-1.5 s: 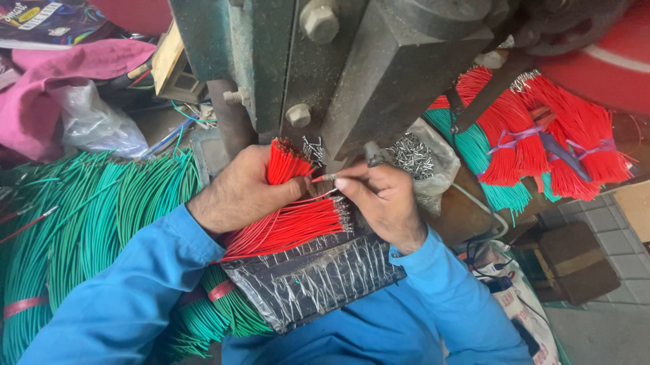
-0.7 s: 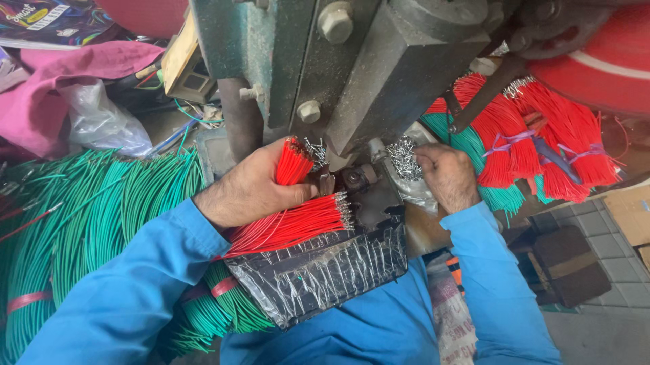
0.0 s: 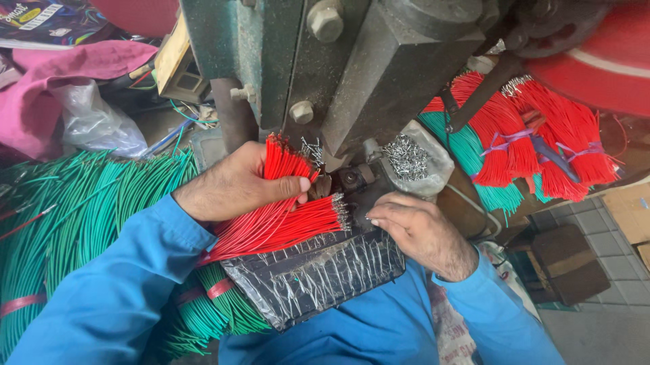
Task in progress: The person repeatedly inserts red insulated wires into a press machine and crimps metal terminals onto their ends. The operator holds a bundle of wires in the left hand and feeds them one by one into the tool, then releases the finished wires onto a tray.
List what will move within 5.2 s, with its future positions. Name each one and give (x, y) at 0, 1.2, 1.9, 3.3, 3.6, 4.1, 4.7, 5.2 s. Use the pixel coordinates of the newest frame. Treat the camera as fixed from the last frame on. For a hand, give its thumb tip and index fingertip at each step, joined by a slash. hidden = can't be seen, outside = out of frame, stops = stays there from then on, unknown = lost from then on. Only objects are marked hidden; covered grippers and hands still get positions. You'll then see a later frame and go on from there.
small metal terminal: hidden hidden hidden (377, 203) (381, 199) (382, 198) (370, 185) (331, 172)
right hand: (380, 221)/(372, 215) (342, 177)/(339, 172) (336, 177)/(334, 173) (382, 208)/(387, 205) (385, 204)/(390, 200) (388, 200)/(386, 193) (375, 188)/(377, 180) (342, 174)/(339, 172)

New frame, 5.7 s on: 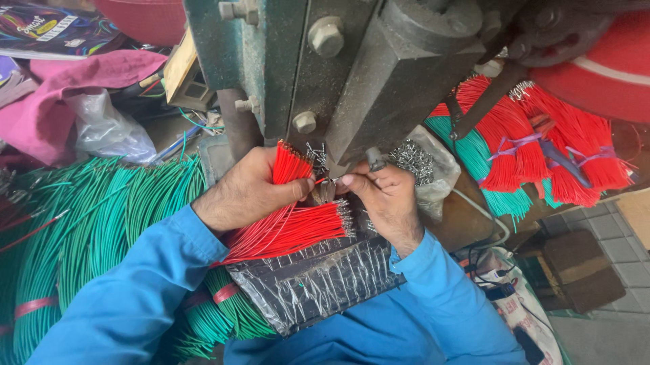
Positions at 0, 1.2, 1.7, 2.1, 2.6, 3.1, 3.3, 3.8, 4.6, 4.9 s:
small metal terminal: hidden hidden hidden hidden (358, 187) (336, 179) (337, 179) (334, 180) stops
right hand: (345, 180)/(340, 177) (372, 204)/(368, 195) (373, 215)/(374, 206) (372, 216)/(373, 208) (368, 190)/(366, 184) (348, 181)/(346, 180) (346, 181)/(344, 178) (345, 181)/(342, 177) (342, 183)/(340, 182) (341, 183)/(338, 181)

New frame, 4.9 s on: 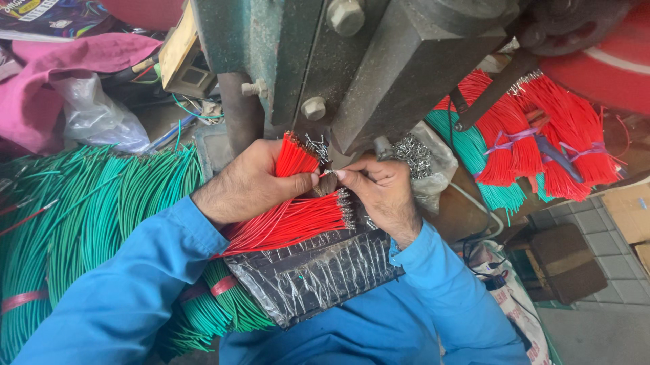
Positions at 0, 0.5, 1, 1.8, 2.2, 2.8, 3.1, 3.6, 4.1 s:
small metal terminal: hidden hidden hidden hidden (355, 172) (332, 172) (331, 172) hidden hidden
right hand: (341, 175)/(338, 173) (342, 175)/(339, 173) (356, 163)/(349, 159) (381, 205)/(376, 197) (366, 178)/(362, 170) (341, 176)/(339, 175) (340, 175)/(339, 176) (377, 219)/(372, 209) (374, 217)/(380, 211)

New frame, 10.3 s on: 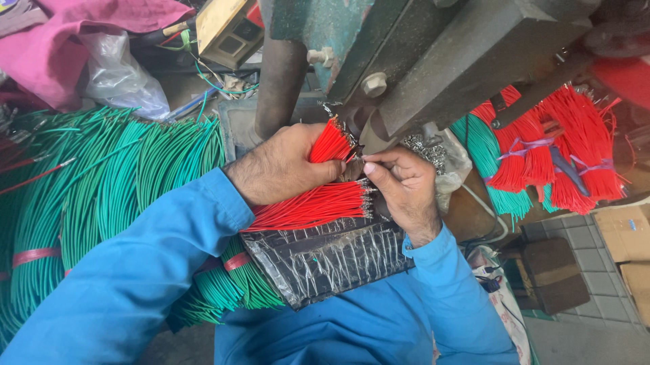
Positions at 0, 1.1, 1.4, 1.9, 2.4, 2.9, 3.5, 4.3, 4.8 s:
right hand: (368, 168)/(367, 157) (370, 165)/(368, 155) (370, 159)/(366, 148) (367, 160)/(361, 150) (367, 161)/(360, 152) (400, 217)/(396, 205) (383, 165)/(381, 158) (362, 162)/(359, 157) (389, 216)/(385, 205)

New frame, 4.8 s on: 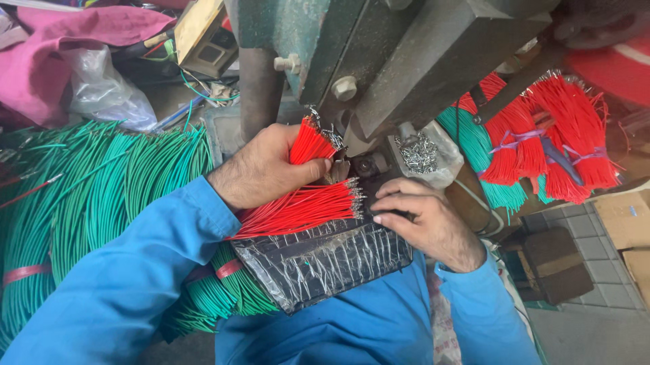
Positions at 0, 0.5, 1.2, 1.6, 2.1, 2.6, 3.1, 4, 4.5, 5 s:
small metal terminal: hidden (374, 179) (350, 160) (352, 162) (361, 163) (359, 160) (357, 163) (353, 157) (346, 159) (344, 160)
right hand: (379, 216)/(375, 205) (380, 178)/(375, 173) (359, 163)/(357, 159) (359, 165)/(358, 160) (369, 168)/(368, 159) (369, 168)/(368, 159) (367, 169)/(366, 159) (364, 161)/(362, 157) (353, 163)/(351, 159) (352, 164)/(350, 162)

